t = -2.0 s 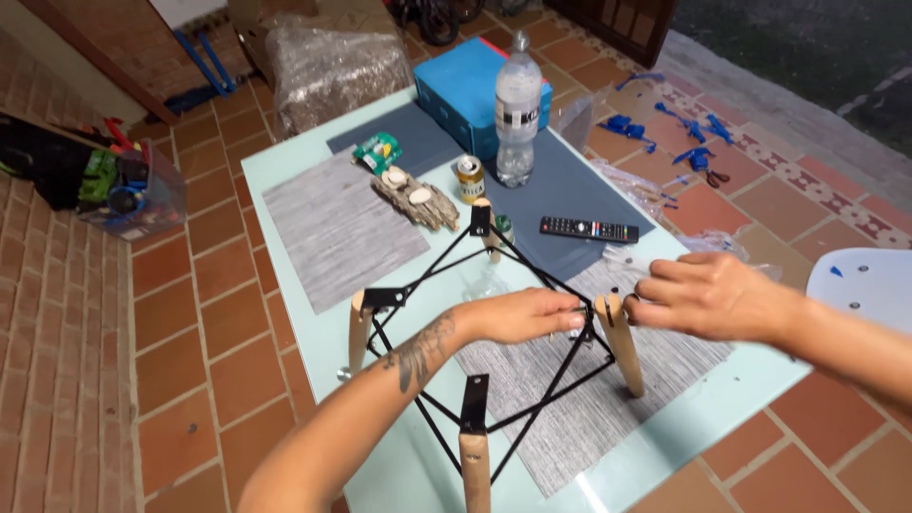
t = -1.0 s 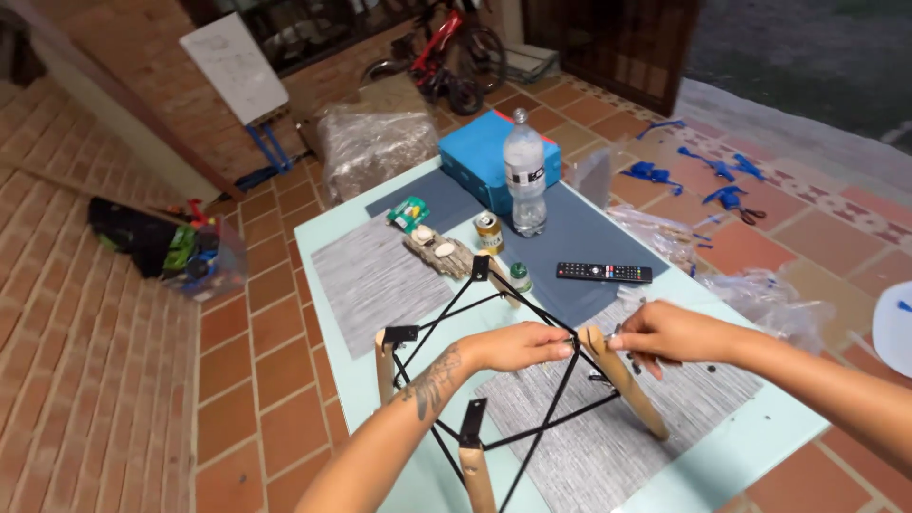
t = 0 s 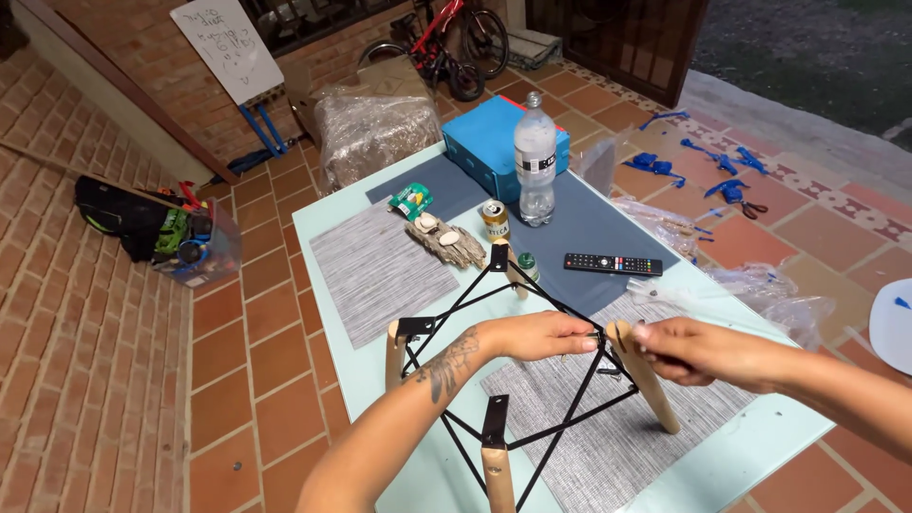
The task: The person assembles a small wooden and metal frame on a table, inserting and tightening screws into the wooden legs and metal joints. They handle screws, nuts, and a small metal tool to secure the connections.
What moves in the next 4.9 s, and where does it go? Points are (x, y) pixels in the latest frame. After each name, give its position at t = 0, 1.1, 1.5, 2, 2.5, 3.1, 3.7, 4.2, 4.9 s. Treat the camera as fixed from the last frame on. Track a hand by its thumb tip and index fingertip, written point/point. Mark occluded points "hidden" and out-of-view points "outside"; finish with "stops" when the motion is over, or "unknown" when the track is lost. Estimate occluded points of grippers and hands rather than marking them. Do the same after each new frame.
right hand: (636, 330)/(668, 362) (639, 340)/(636, 321) (654, 357)/(644, 352) (645, 349)/(648, 369) (643, 325)/(653, 351) (646, 359)/(651, 353) (647, 346)/(668, 375) (625, 303)/(647, 320) (648, 346)/(642, 333)

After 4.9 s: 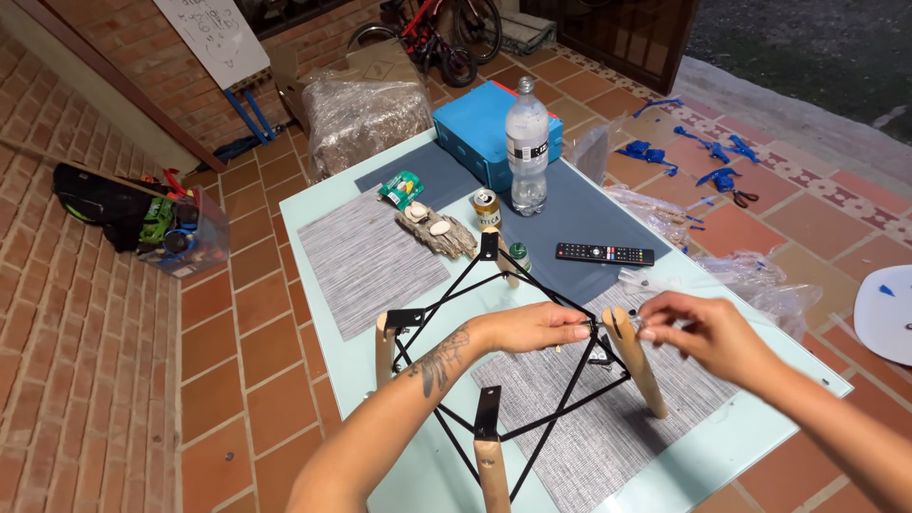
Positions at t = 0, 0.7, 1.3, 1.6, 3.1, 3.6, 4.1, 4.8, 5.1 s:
chair base with wooden legs and black metal struts: (503, 356) (505, 359) (505, 354) (501, 353) (500, 354) (500, 354) (500, 354) (525, 336) (522, 338)
small hex key: (638, 322) (631, 313) (638, 310) (692, 291) hidden hidden hidden hidden hidden
small silver socket wrench: hidden hidden (597, 339) (598, 339) (515, 318) hidden hidden (643, 410) (643, 410)
left hand: (589, 333)/(559, 338) (588, 335)/(581, 351) (600, 324)/(604, 348) (599, 326)/(605, 347) (512, 328)/(506, 340) (674, 496)/outside (633, 420)/(605, 386) (628, 296)/(624, 277) (615, 301)/(620, 278)
right hand: (644, 335)/(638, 322) (617, 303)/(636, 321) (648, 322)/(646, 306) (686, 300)/(669, 300) (674, 409)/(665, 414) (694, 394)/(695, 393) (677, 345)/(686, 339) (642, 305)/(631, 274) (640, 305)/(631, 277)

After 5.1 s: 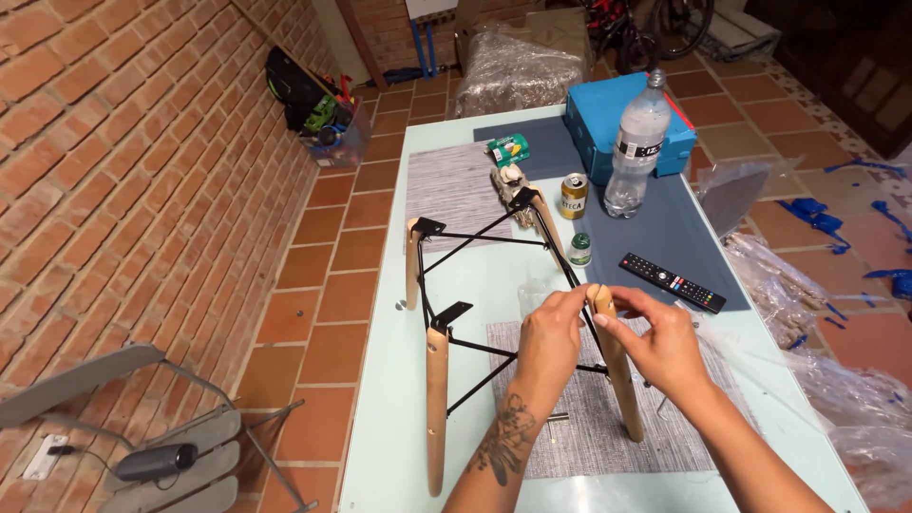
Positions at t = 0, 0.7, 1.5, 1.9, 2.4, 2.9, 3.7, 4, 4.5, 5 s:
chair base with wooden legs and black metal struts: (502, 311) (502, 310) (501, 311) (500, 310) (499, 312) (494, 314) (482, 315) (507, 309) stops
black metal mounting bracket: hidden hidden hidden hidden hidden hidden (604, 372) (655, 302) (643, 267) (564, 252)
long silver bolt: hidden (581, 294) (582, 296) (582, 294) (622, 308) hidden hidden hidden hidden hidden
left hand: (573, 304)/(591, 287) (577, 300)/(571, 289) (580, 333)/(581, 317) (564, 318)/(580, 301) (590, 327)/(585, 303) (614, 333)/(584, 302) (611, 330)/(578, 301) (616, 323)/(591, 292) (604, 327)/(589, 294) (601, 328)/(592, 298)
right hand: (595, 318)/(601, 289) (596, 314)/(604, 288) (598, 317)/(607, 294) (599, 317)/(608, 293) (606, 320)/(623, 293) (704, 306)/(702, 330) (606, 376)/(609, 370) (674, 299)/(661, 306) (614, 238)/(648, 245) (567, 290)/(595, 267)

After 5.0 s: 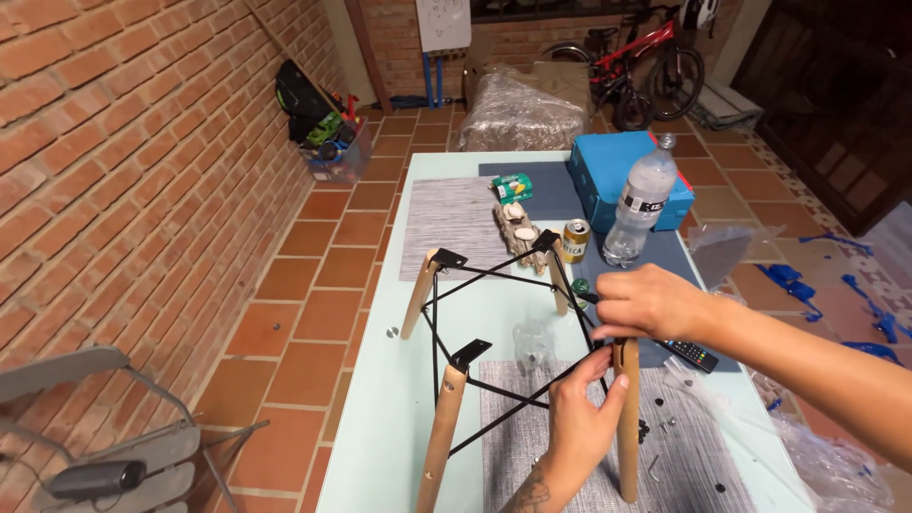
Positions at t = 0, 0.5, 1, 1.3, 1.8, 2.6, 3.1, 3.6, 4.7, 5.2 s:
black metal mounting bracket: (591, 298) (589, 320) (599, 327) (598, 326) (599, 326) (594, 323) stops
left hand: (622, 378)/(613, 347) (626, 375)/(615, 348) (624, 365)/(610, 345) (622, 364)/(608, 344) (630, 365)/(618, 342) (617, 349)/(622, 335) stops
right hand: (596, 337)/(624, 316) (610, 355)/(628, 332) (613, 314)/(602, 320) (608, 319)/(621, 341) (614, 329)/(621, 338) (616, 331)/(621, 327) (685, 350)/(665, 327) (668, 358)/(674, 344) (633, 356)/(642, 343) (630, 352)/(631, 336)

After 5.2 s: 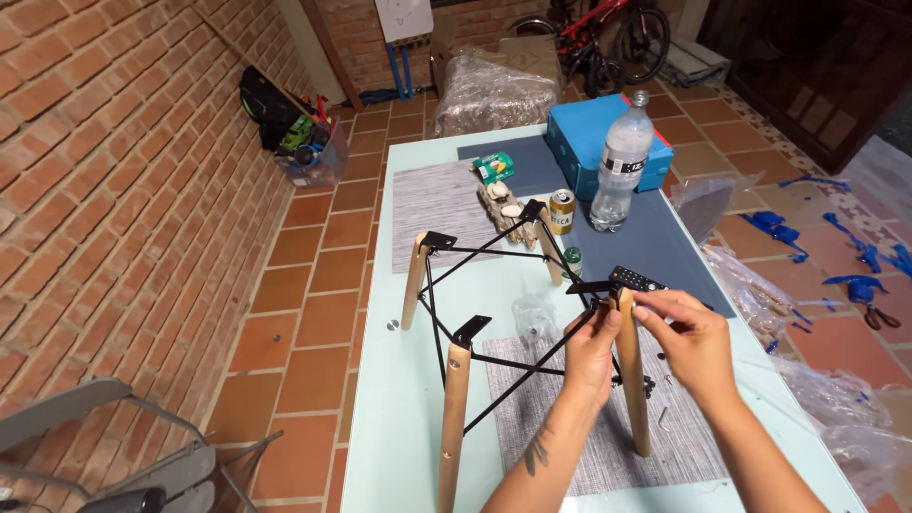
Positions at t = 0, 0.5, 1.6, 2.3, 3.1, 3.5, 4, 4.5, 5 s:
left hand: (619, 310)/(617, 297) (587, 318)/(591, 305) (628, 318)/(601, 292) (636, 323)/(594, 312) (640, 319)/(602, 311) (632, 317)/(599, 304) (644, 313)/(576, 310) (631, 305)/(597, 313) (626, 302)/(598, 300)
right hand: (633, 308)/(632, 292) (624, 317)/(610, 301) (628, 312)/(595, 295) (628, 314)/(592, 291) (632, 315)/(613, 290) (631, 310)/(594, 290) (626, 300)/(588, 287) (631, 298)/(583, 288) (627, 304)/(583, 272)

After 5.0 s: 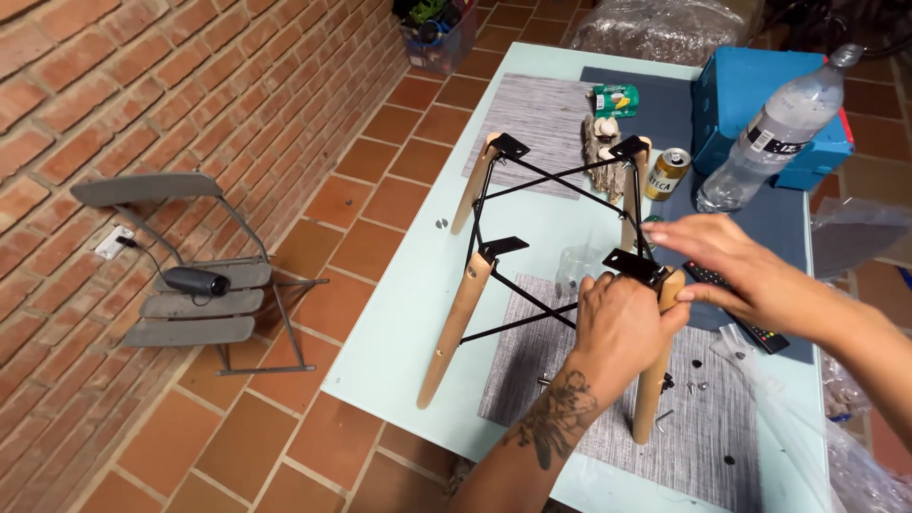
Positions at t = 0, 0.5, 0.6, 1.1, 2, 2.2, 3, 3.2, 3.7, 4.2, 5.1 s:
black metal mounting bracket: (634, 266) (643, 253) (641, 254) (636, 254) (644, 254) (646, 256) (643, 257) (645, 256) (648, 253) (647, 261) (645, 260)
left hand: (684, 299)/(655, 286) (688, 298)/(653, 285) (688, 300)/(654, 285) (690, 297)/(661, 287) (674, 293)/(657, 288) (678, 296)/(664, 286) (685, 299)/(661, 293) (687, 298)/(653, 278) (684, 300)/(650, 269) (703, 317)/(632, 296) (688, 307)/(644, 305)
right hand: (684, 300)/(650, 245) (692, 298)/(664, 255) (691, 299)/(666, 256) (689, 297)/(660, 254) (665, 276)/(673, 258) (665, 277)/(682, 262) (665, 266)/(679, 267) (673, 265)/(680, 263) (683, 299)/(665, 288) (677, 298)/(655, 266) (677, 297)/(660, 270)

